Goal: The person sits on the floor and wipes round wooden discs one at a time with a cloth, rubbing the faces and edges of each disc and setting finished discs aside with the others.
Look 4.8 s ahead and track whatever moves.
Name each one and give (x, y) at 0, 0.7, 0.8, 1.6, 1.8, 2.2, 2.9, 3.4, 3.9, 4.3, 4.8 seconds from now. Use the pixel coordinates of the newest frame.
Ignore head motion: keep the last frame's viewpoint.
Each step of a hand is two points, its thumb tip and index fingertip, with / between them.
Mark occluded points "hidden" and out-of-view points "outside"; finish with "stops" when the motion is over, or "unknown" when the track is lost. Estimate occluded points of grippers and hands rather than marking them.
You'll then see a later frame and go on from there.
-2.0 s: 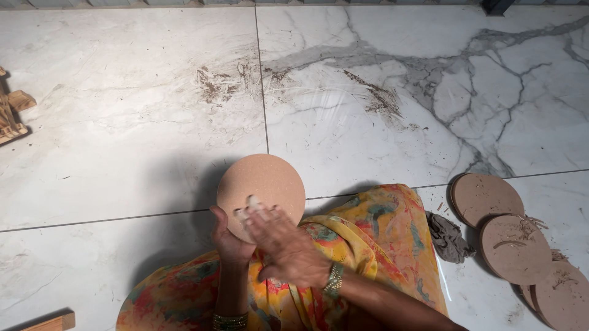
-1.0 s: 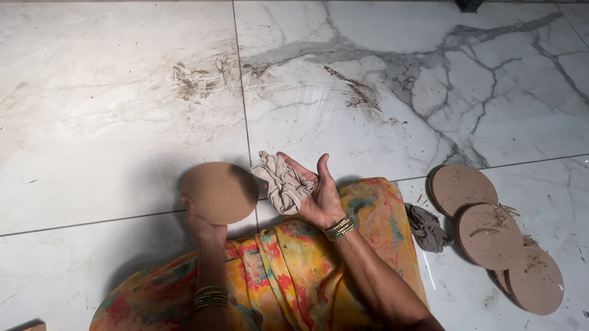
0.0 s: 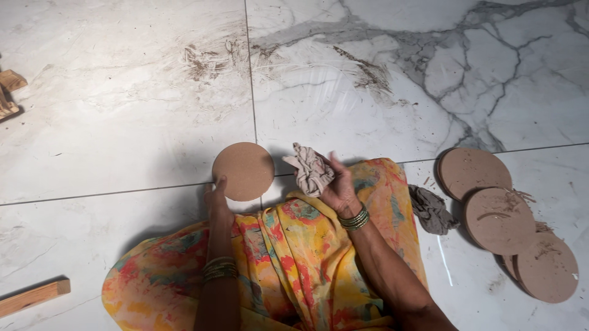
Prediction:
round wooden disc: (500, 221) (500, 221) (500, 221) (500, 221) (500, 221) (491, 220) (483, 228) (493, 227) (488, 163) (370, 150) (289, 149)
light beige cloth: (311, 170) (286, 170) (299, 184) (310, 205) (384, 189) (512, 207) (519, 223) (516, 228) (497, 191) (408, 170) (319, 163)
dark grey rag: (432, 210) (432, 210) (432, 210) (432, 210) (432, 210) (432, 210) (432, 210) (432, 210) (433, 197) (445, 190) (429, 192)
left hand: (223, 167)/(207, 172) (280, 177)/(285, 183) (295, 186)/(306, 183) (294, 211)/(297, 209) (275, 208)/(281, 207) (267, 209)/(269, 208) (273, 200)/(274, 199) (274, 191)/(273, 187) (268, 187)/(262, 179) (262, 189)/(254, 173) (259, 191)/(254, 182)
right hand: (332, 153)/(306, 152) (331, 167)/(330, 155) (309, 198)/(310, 173) (307, 214)/(306, 190) (391, 194)/(389, 184) (506, 198)/(527, 195) (510, 227)/(518, 218) (516, 238)/(517, 221) (489, 191)/(493, 182) (400, 163)/(406, 152) (317, 151)/(316, 153)

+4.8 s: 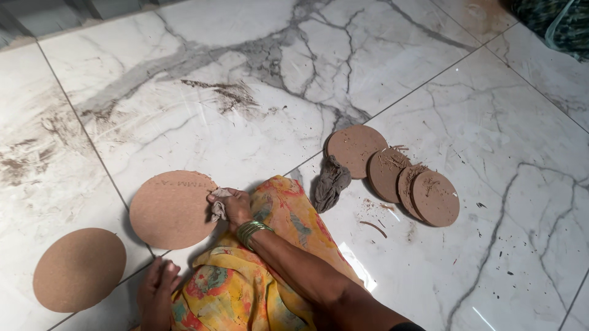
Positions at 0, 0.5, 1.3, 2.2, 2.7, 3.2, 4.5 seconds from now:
round wooden disc: (175, 210) (166, 230) (170, 220) (176, 218) (167, 215) (162, 250) (154, 246)
light beige cloth: (219, 203) (216, 213) (214, 214) (221, 205) (220, 205) (222, 200) hidden
left hand: (170, 264)/(160, 256) (165, 260)/(151, 246) (162, 262)/(158, 248) outside (170, 320)/(113, 302) (165, 259)/(160, 254) (123, 266)/(143, 264)
right hand: (211, 193)/(211, 195) (204, 210)/(206, 208) (204, 206)/(204, 206) (210, 198)/(212, 197) (208, 197)/(211, 198) (208, 196)/(209, 191) (138, 266)/(129, 206)

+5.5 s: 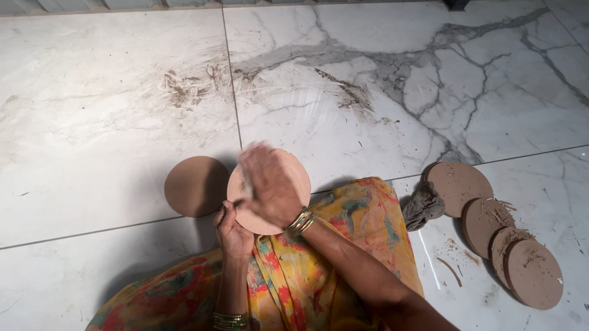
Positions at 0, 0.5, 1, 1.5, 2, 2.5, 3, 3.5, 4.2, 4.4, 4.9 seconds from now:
round wooden disc: (269, 191) (268, 178) (270, 194) (263, 185) (262, 197) (278, 193) (271, 194) (275, 200) (275, 202) (276, 205) (271, 201)
light beige cloth: hidden (297, 173) (308, 172) (271, 203) (262, 157) (257, 171) (250, 188) (288, 154) (299, 159) (314, 152) (307, 187)
left hand: (225, 200)/(234, 200) (216, 195)/(230, 192) (236, 201)/(249, 190) (220, 201)/(240, 185) (253, 209)/(253, 197) (268, 209)/(266, 204) (258, 207)/(255, 206) (269, 219)/(262, 203) (262, 214)/(257, 205) (261, 215)/(257, 206) (250, 215)/(247, 205)
right hand: (243, 212)/(254, 154) (311, 178)/(290, 167) (294, 179)/(297, 167) (260, 227)/(270, 177) (255, 159)/(255, 141) (239, 191)/(254, 188) (255, 179)/(254, 180) (291, 139)/(285, 151) (312, 129)/(299, 142) (345, 126)/(324, 138) (299, 174)/(299, 160)

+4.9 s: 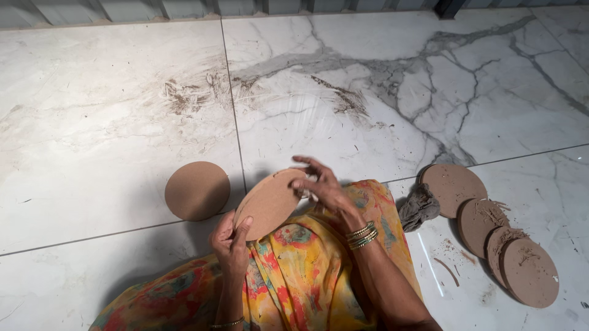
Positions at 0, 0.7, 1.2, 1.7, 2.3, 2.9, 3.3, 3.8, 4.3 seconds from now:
round wooden disc: (270, 204) (268, 211) (268, 203) (269, 210) (274, 217) stops
light beige cloth: (305, 190) (272, 191) (298, 173) (290, 171) (279, 182) (285, 185) (293, 187) (290, 177) (289, 179)
left hand: (249, 218)/(246, 208) (267, 219)/(263, 205) (267, 218)/(262, 208) (269, 222)/(264, 213) (268, 224)/(264, 222) (263, 223)/(261, 219) stops
right hand: (296, 177)/(296, 164) (276, 177)/(275, 167) (313, 146)/(305, 143) (309, 133)/(303, 133) (286, 191)/(280, 184) (280, 193)/(274, 187) (282, 190)/(279, 188) (285, 187)/(281, 181) (283, 188)/(284, 187)

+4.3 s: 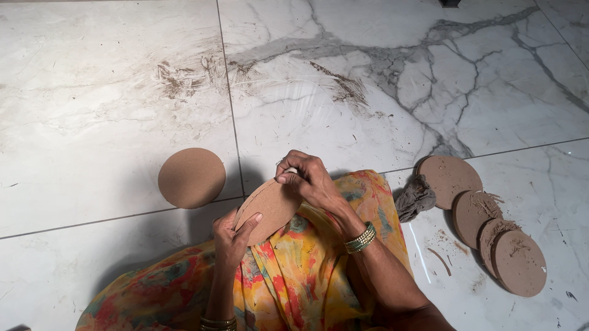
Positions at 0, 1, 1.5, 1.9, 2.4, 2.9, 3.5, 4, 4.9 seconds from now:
round wooden disc: (269, 210) (268, 209) (270, 207) (269, 211) (268, 208) (265, 205) (260, 203) (257, 202) (266, 202)
light beige cloth: (286, 168) (291, 162) (304, 164) (290, 189) (284, 160) (300, 145) (300, 149) (296, 175) (296, 159)
left hand: (258, 215)/(259, 210) (255, 214)/(258, 209) (257, 211)/(257, 207) (260, 219)/(260, 213) (255, 214)/(255, 206) (248, 211)/(250, 207) (234, 209)/(236, 201) (223, 207)/(228, 199) (263, 213)/(262, 212)
right hand: (280, 177)/(281, 176) (289, 175)/(276, 170) (303, 137)/(295, 141) (254, 166)/(265, 179) (297, 138)/(287, 149) (314, 122)/(296, 127) (321, 138)/(304, 145) (292, 152)/(278, 164) (297, 161)/(289, 157)

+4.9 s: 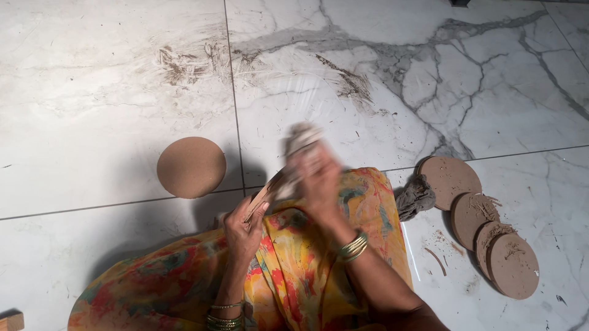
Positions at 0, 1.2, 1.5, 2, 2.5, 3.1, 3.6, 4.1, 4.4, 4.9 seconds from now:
round wooden disc: (266, 194) (263, 204) (270, 203) (271, 201) (268, 204) (269, 201) (265, 197) (265, 193) (264, 188) (255, 200)
light beige cloth: (300, 152) (275, 191) (294, 184) (332, 155) (297, 189) (320, 167) (322, 183) (312, 202) (304, 193) (266, 185)
left hand: (263, 205)/(261, 204) (263, 206)/(254, 200) (265, 208)/(261, 207) (259, 208)/(257, 207) (258, 208)/(258, 204) (253, 205)/(253, 208) (240, 203)/(242, 192) (248, 197)/(248, 186) (261, 199)/(253, 194) (259, 206)/(257, 201)
right hand: (301, 155)/(293, 150) (283, 190)/(268, 188) (292, 166)/(284, 165) (338, 135)/(331, 126) (292, 180)/(278, 177) (321, 152)/(310, 145) (333, 141)/(326, 149) (292, 171)/(293, 171) (302, 160)/(302, 157) (265, 141)/(260, 144)

